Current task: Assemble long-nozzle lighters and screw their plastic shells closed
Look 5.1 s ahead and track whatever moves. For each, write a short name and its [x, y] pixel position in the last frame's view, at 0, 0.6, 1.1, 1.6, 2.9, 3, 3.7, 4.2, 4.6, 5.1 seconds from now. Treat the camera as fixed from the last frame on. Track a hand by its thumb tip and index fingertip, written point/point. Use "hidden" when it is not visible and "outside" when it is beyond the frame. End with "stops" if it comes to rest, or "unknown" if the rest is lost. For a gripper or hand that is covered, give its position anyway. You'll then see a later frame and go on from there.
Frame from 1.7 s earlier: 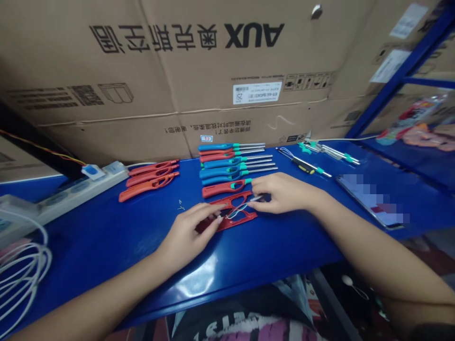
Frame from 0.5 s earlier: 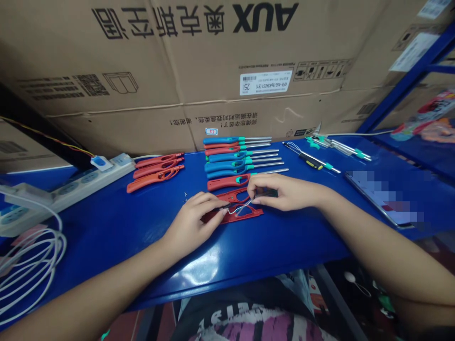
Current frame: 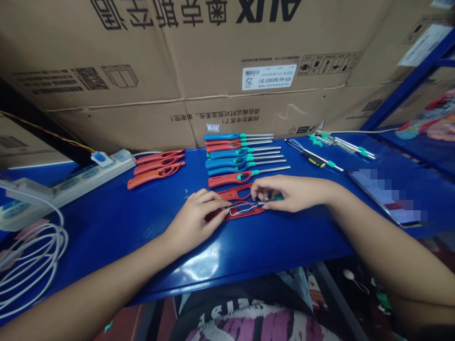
metal nozzle tube with green collar and wires: [274, 200] [272, 205] [266, 206] [264, 206] hidden hidden hidden hidden hidden hidden
left hand: [228, 210]/[234, 207] [229, 213]/[235, 209] [231, 214]/[237, 210] [230, 214]/[231, 212] [230, 223]/[236, 208] [231, 223]/[237, 210] [231, 224]/[238, 214] [230, 225]/[241, 217] [230, 225]/[244, 218] [229, 225]/[241, 222]
right hand: [266, 207]/[256, 202] [266, 212]/[268, 209] [265, 210]/[270, 208] [254, 216]/[251, 210] [249, 210]/[249, 213] [249, 209]/[249, 213] [253, 219]/[253, 219] [244, 217]/[260, 216] [247, 214]/[247, 218] [256, 217]/[255, 217]

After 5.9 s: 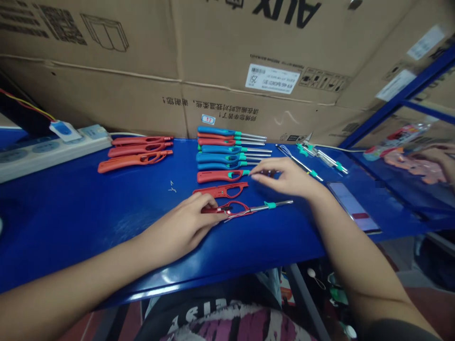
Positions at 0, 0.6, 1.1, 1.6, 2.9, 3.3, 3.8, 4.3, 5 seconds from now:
red lighter shell half, open side up: [227, 211] [230, 211] [231, 211] [231, 210] [230, 211] [229, 211] [220, 211] [215, 214] [213, 215]
green plastic trigger: hidden [301, 147] [303, 149] [291, 176] [278, 192] [270, 186] [233, 206] [226, 208] [224, 209]
left hand: [216, 221]/[235, 217] [213, 221]/[234, 216] [214, 222]/[232, 215] [215, 221]/[232, 214] [215, 222]/[233, 215] [217, 220]/[231, 211] [217, 219]/[225, 208] [216, 219]/[222, 209] [216, 221]/[220, 210]
right hand: [257, 177]/[253, 177] [304, 159]/[297, 154] [303, 157]/[301, 152] [291, 184]/[290, 175] [276, 193]/[277, 192] [274, 194]/[278, 191] [243, 207]/[244, 210] [237, 209]/[237, 213] [237, 209]/[234, 215]

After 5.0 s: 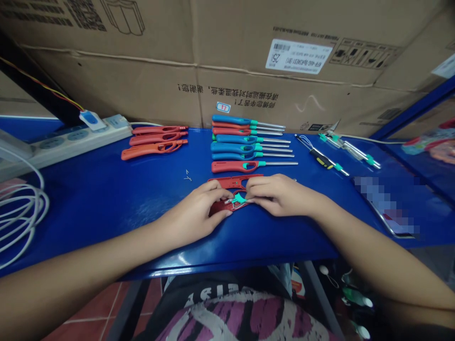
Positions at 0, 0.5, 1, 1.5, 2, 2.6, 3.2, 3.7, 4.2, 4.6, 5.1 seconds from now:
red lighter shell half, open side up: [227, 205] [228, 205] [234, 200] [234, 200] [234, 200] [233, 201] [236, 198] [239, 198] [239, 203] stops
metal nozzle tube with green collar and wires: hidden hidden hidden hidden hidden hidden hidden [276, 188] [288, 204] stops
green plastic trigger: [239, 199] [239, 199] [243, 199] [243, 199] [243, 199] [242, 201] [243, 201] [238, 197] [244, 202] [246, 205] [246, 200]
left hand: [230, 210]/[234, 200] [230, 210]/[239, 195] [229, 210]/[243, 200] [230, 211]/[242, 200] [229, 211]/[242, 199] [222, 212]/[241, 200] [219, 211]/[241, 200] [218, 210]/[242, 201] [219, 208]/[246, 205] [220, 208]/[246, 202] [234, 207]/[246, 188]
right hand: [252, 200]/[249, 206] [251, 199]/[249, 204] [254, 201]/[254, 199] [254, 201]/[254, 200] [257, 207]/[258, 206] [248, 199]/[251, 199] [246, 200]/[249, 198] [294, 142]/[292, 144] [329, 144]/[334, 140] [329, 148]/[333, 150] [302, 140]/[305, 141]

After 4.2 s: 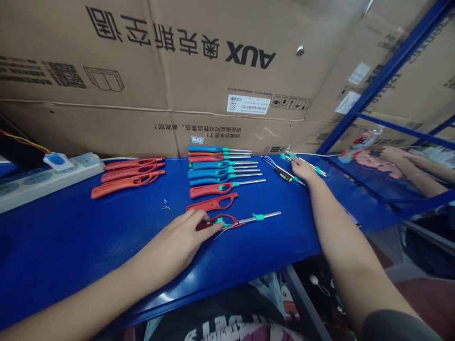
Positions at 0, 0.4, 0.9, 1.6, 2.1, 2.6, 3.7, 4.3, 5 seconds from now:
red lighter shell half, open side up: [217, 224] [217, 224] [215, 224] [202, 225] [212, 221] stops
green plastic trigger: [221, 223] [223, 225] [220, 213] stops
small clear gas tank with valve: hidden hidden [268, 163] [213, 214] [205, 206] [207, 210] [213, 217] stops
left hand: [200, 233]/[225, 225] [201, 232]/[224, 222] [212, 229]/[222, 209] [211, 223]/[217, 210] [209, 211]/[210, 210] [213, 211]/[213, 208] [213, 218]/[216, 216] stops
right hand: [287, 162]/[291, 158] [288, 165]/[292, 166] [264, 162]/[267, 162] [223, 225]/[221, 215] [228, 231]/[223, 232] [228, 220]/[225, 222] [226, 218]/[226, 217] stops

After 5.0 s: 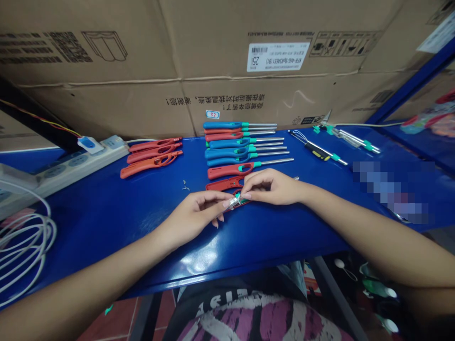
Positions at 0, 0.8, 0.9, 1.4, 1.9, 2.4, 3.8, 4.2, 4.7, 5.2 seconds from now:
small clear gas tank with valve: [232, 203] [233, 203] [233, 203] [232, 201] [234, 201] [233, 201] [232, 200] [229, 208] stops
left hand: [234, 203]/[237, 201] [234, 204]/[237, 200] [234, 204]/[237, 200] [237, 203]/[237, 200] [235, 206]/[238, 207] [236, 205]/[236, 205] [235, 204]/[234, 200] [228, 210]/[228, 212] [224, 212]/[226, 213] [223, 216]/[231, 212]
right hand: [245, 199]/[242, 201] [243, 201]/[242, 204] [242, 201]/[242, 205] [242, 196]/[242, 195] [242, 198]/[242, 198] [241, 197]/[241, 197] [240, 193]/[240, 192] [240, 185]/[239, 187] [240, 186]/[239, 189] [239, 202]/[238, 200]

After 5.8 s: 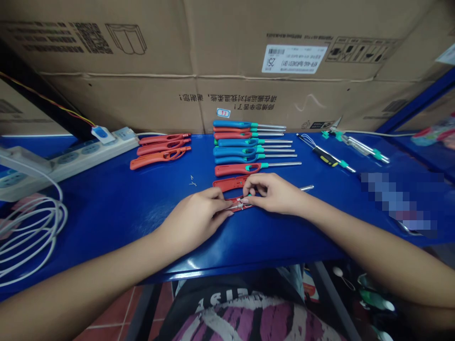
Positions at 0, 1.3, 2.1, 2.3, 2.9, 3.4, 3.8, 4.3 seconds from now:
red lighter shell cover half: [232, 183] [232, 183] [246, 183] [249, 182] [238, 175] [241, 181] stops
left hand: [230, 212]/[236, 209] [232, 208]/[238, 206] [228, 194]/[238, 179] [227, 195]/[237, 179] [231, 195]/[228, 187] [234, 199]/[233, 192] stops
right hand: [243, 201]/[246, 199] [260, 199]/[248, 195] [260, 183]/[264, 184] [264, 184]/[269, 187] [268, 192]/[271, 190] [266, 204]/[266, 206] [268, 203]/[266, 206] [270, 203]/[265, 206]

